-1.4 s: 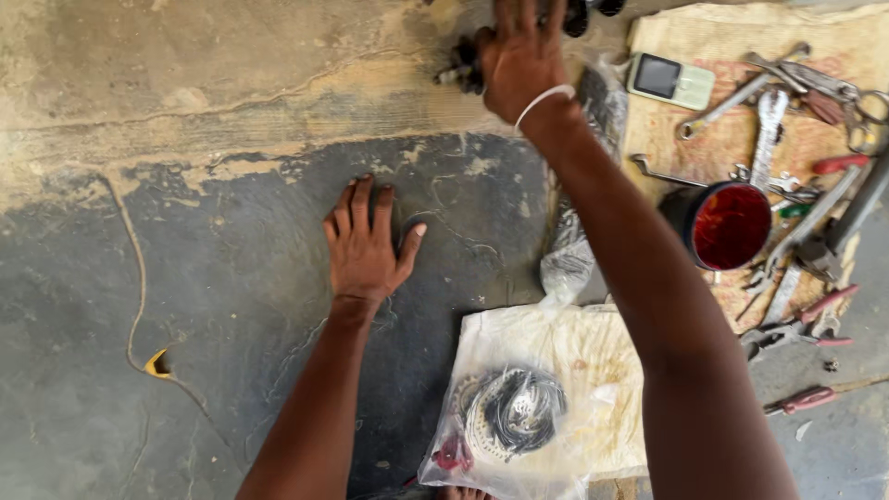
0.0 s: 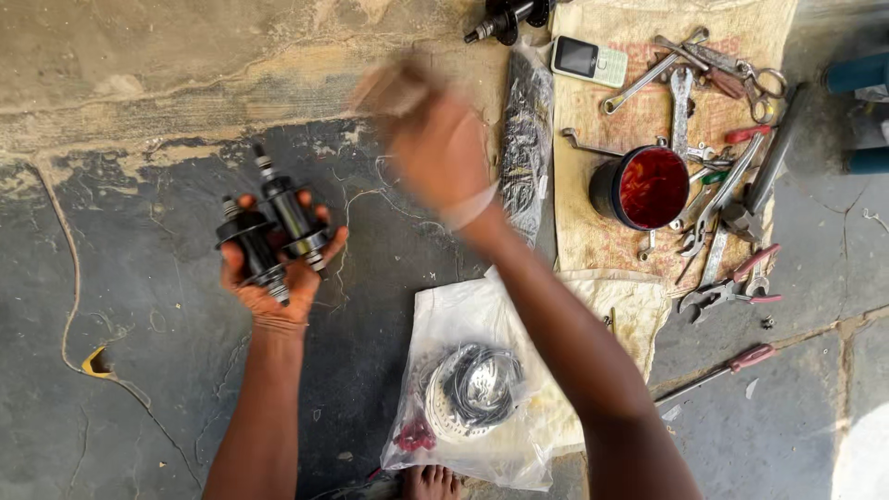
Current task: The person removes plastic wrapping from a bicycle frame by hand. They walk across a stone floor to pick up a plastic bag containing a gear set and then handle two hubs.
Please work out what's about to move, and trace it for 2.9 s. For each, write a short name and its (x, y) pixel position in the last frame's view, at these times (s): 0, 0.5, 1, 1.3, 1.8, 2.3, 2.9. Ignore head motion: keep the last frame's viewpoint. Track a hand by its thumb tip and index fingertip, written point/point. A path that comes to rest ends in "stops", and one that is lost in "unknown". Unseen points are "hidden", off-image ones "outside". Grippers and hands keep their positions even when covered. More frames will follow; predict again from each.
pair of black bicycle hubs: (274, 233) (281, 234) (283, 228) (274, 226) (318, 351) (340, 393) (292, 375)
pair of black bicycle hubs: (511, 17) (493, 2) outside (378, 161) (374, 339) (396, 382) (348, 357)
left hand: (224, 252)/(256, 205) (240, 246)/(269, 202) (230, 235)/(275, 189) (198, 242)/(262, 191) (281, 345)/(356, 308) (289, 375)/(369, 324) (260, 350)/(325, 305)
right hand: (401, 109)/(420, 85) outside outside (364, 204)/(356, 165) (329, 422)/(311, 379) (459, 430)/(468, 395) (524, 398)/(545, 399)

